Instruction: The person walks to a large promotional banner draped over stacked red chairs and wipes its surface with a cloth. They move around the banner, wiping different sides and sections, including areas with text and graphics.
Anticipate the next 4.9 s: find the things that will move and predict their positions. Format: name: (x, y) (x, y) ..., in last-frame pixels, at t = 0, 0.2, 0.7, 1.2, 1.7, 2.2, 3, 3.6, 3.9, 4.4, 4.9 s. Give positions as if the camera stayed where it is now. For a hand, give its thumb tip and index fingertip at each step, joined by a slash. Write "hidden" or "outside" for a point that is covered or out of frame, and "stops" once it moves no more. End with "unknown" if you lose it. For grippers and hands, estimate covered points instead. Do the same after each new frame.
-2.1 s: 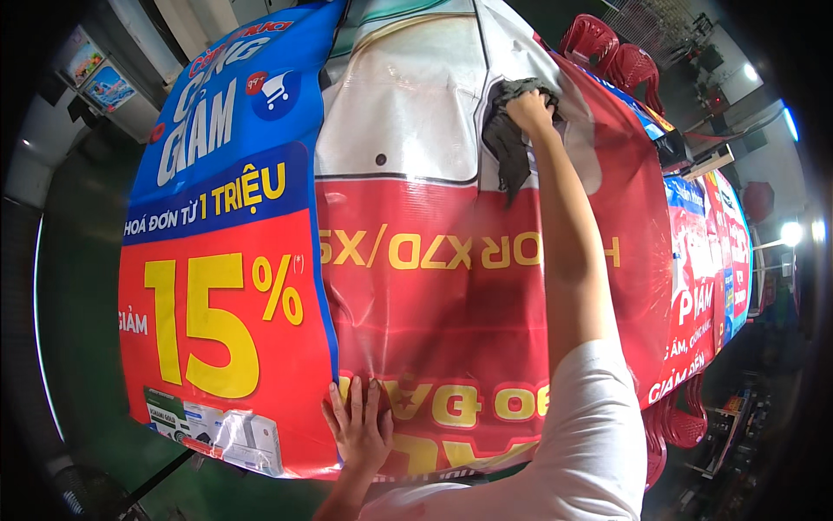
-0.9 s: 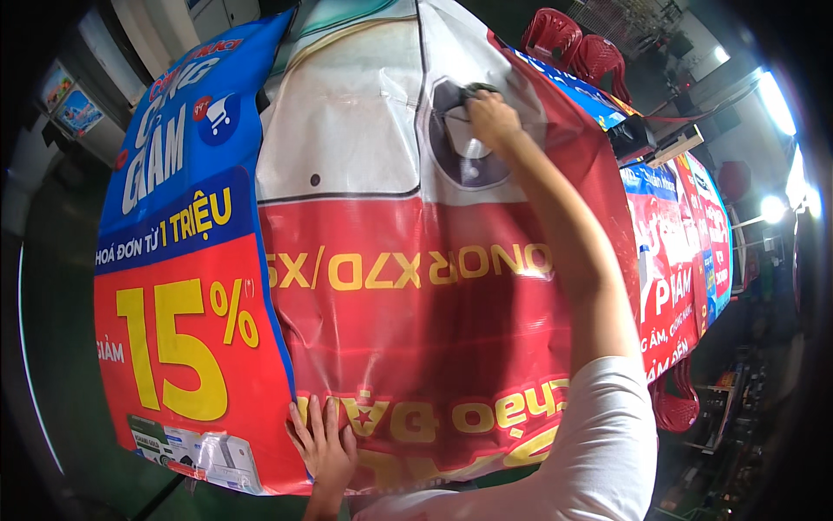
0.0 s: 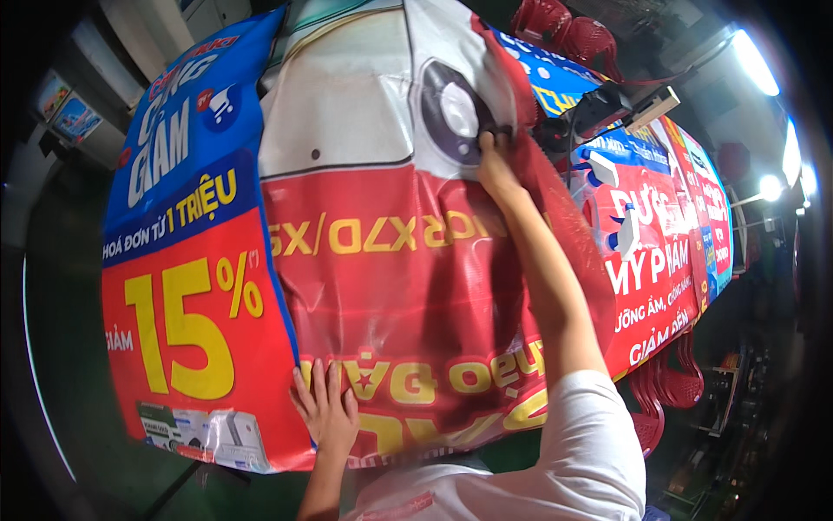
dark grey cloth: (496, 138) (511, 209) (415, 228) (426, 359) (434, 243) (384, 377) (345, 490) (508, 497) (583, 358) (517, 445) (390, 461)
left hand: (348, 393)/(331, 365) (348, 391)/(333, 364) (331, 371)/(322, 340) (437, 373)/(423, 341) (484, 241)/(461, 210) (378, 412)/(386, 385) (355, 490)/(346, 477) (469, 502)/(470, 492) (516, 387)/(552, 368) (495, 456)/(501, 442) (381, 472)/(366, 464)
right hand: (489, 152)/(488, 142) (512, 236)/(503, 225) (423, 240)/(422, 222) (601, 206)/(603, 204) (619, 206)/(616, 207) (611, 189)/(607, 186) (564, 361)/(568, 347) (553, 479)/(542, 475) (605, 361)/(611, 343) (540, 422)/(540, 411) (387, 450)/(371, 447)

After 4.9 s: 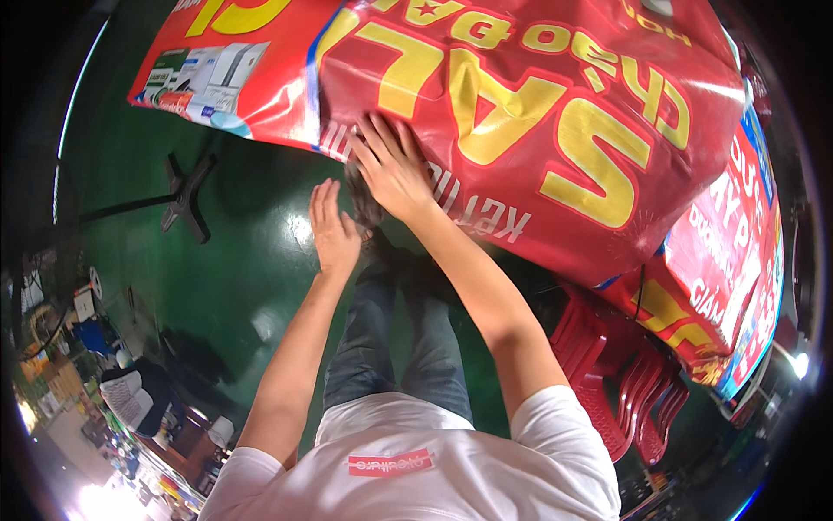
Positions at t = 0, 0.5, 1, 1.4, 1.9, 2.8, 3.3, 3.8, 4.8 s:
dark grey cloth: (368, 193) (389, 236) (223, 63) outside outside (166, 66) outside (178, 87) (282, 105)
left hand: (345, 213)/(337, 180) (366, 226)/(372, 209) (171, 64)/(166, 60) (185, 93)/(174, 88) (180, 94)/(170, 95) (173, 107)/(155, 112) (171, 108)/(158, 115) (148, 119)/(137, 124) unknown
right hand: (375, 176)/(361, 152) (403, 157)/(399, 167) (233, 37)/(239, 10) outside outside (161, 83)/(146, 91) outside (176, 114)/(164, 112) (260, 136)/(275, 98)

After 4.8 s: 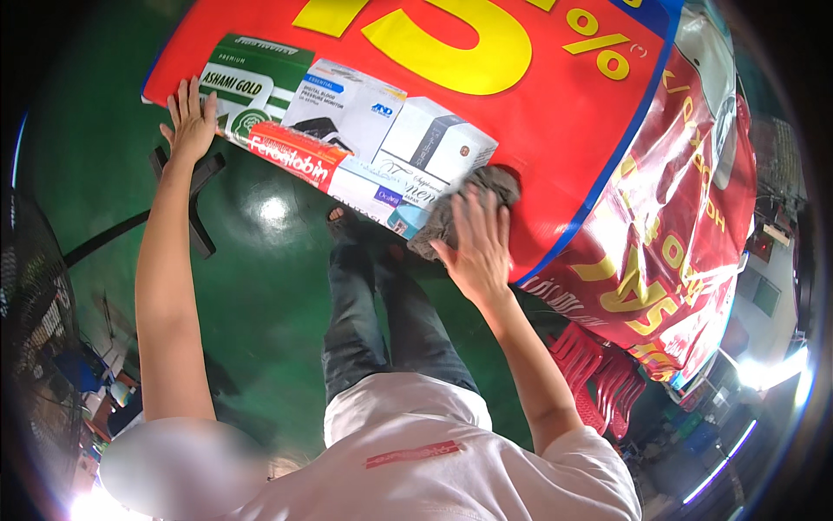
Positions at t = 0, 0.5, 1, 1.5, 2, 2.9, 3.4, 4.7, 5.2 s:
dark grey cloth: (469, 208) (509, 34) outside outside outside (425, 43) (431, 54) (571, 17) (492, 2)
right hand: (432, 234)/(456, 192) (478, 17)/outside outside outside outside (435, 59)/(441, 26) (623, 94)/(629, 103) stops

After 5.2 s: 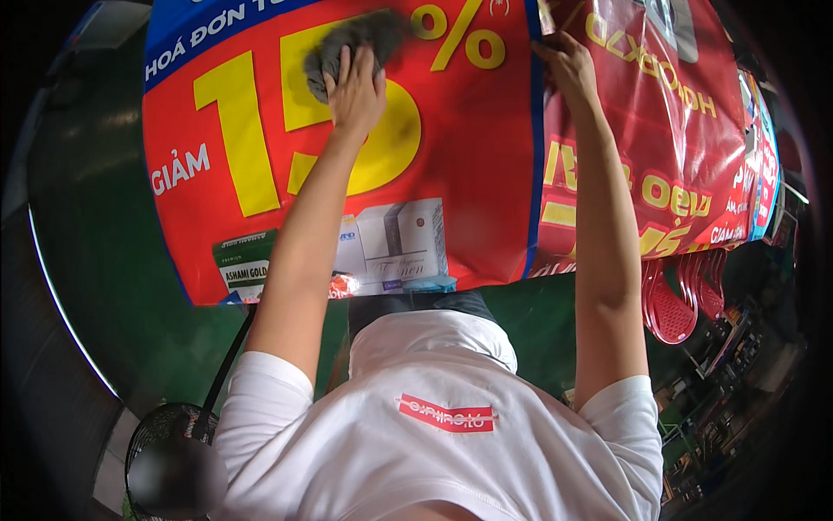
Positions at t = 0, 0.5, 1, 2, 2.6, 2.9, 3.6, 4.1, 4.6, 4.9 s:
dark grey cloth: (351, 55) (288, 241) (430, 281) (527, 261) (586, 237) (571, 234) (516, 217) (671, 240) (665, 81) (475, 332)
left hand: (392, 92)/(388, 68) (295, 260)/(293, 237) (438, 306)/(444, 285) (439, 258)/(417, 239) (413, 253)/(392, 235) (407, 256)/(382, 237) (463, 240)/(447, 219) (453, 233)/(431, 214) (477, 390)/(471, 387) (522, 398)/(523, 395)
right hand: (532, 43)/(536, 42) (533, 31)/(537, 28) (478, 193)/(467, 177) (534, 288)/(533, 263) (583, 263)/(577, 247) (563, 260)/(564, 237) (521, 233)/(502, 230) (676, 248)/(681, 236) (640, 81)/(637, 71) (466, 355)/(460, 321)

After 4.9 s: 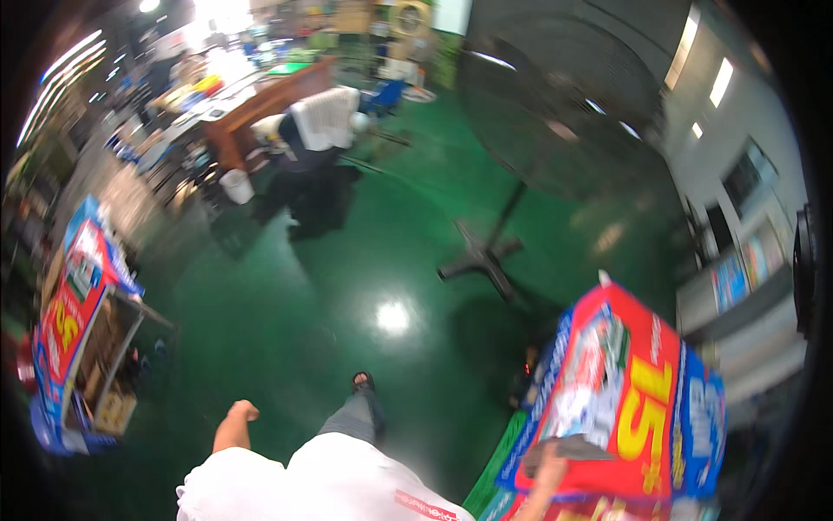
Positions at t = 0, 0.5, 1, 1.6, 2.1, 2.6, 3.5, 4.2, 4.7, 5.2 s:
dark grey cloth: (562, 453) (373, 254) (410, 182) (478, 176) (541, 166) (601, 207) (693, 383) (677, 370) (688, 360) (695, 369)
left hand: (252, 417)/(250, 416) (332, 269)/(332, 266) (329, 149)/(331, 149) (430, 79)/(434, 81) (531, 89)/(532, 93) (645, 169)/(646, 173) (709, 335)/(706, 337) (710, 371)/(709, 383) (716, 380)/(711, 385) (716, 381)/(710, 383)
right hand: (551, 442)/(549, 445) (393, 225)/(403, 228) (411, 177)/(419, 183) (477, 177)/(481, 187) (550, 167)/(549, 173) (611, 211)/(608, 218) (691, 381)/(687, 391) (675, 380)/(673, 386) (689, 361)/(687, 364) (699, 377)/(697, 376)

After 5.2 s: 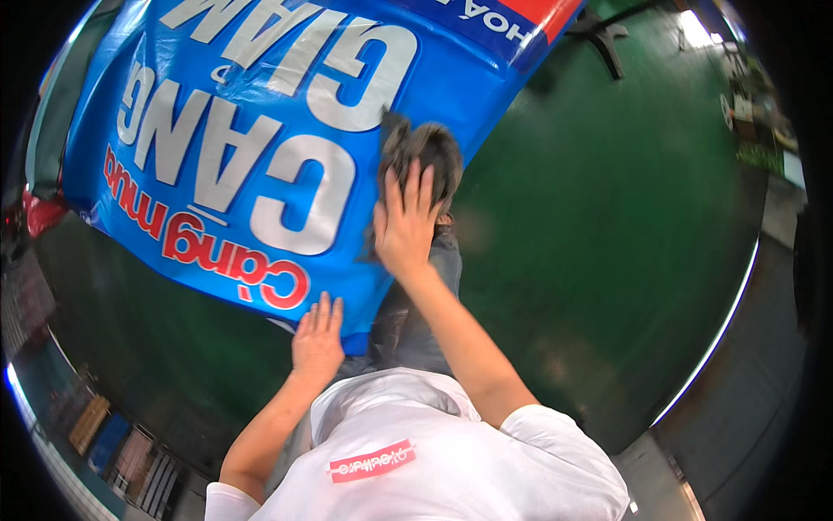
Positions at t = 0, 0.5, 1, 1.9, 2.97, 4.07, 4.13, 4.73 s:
dark grey cloth: (416, 167) (391, 221) (155, 118) (16, 232) hidden (47, 167) (36, 179) (58, 109)
left hand: (333, 332)/(336, 300) (308, 326)/(320, 301) (74, 237)/(64, 227) (18, 243)/(18, 232) (66, 83)/(67, 82) unknown
right hand: (379, 207)/(390, 172) (391, 218)/(391, 200) (152, 86)/(170, 38) unknown

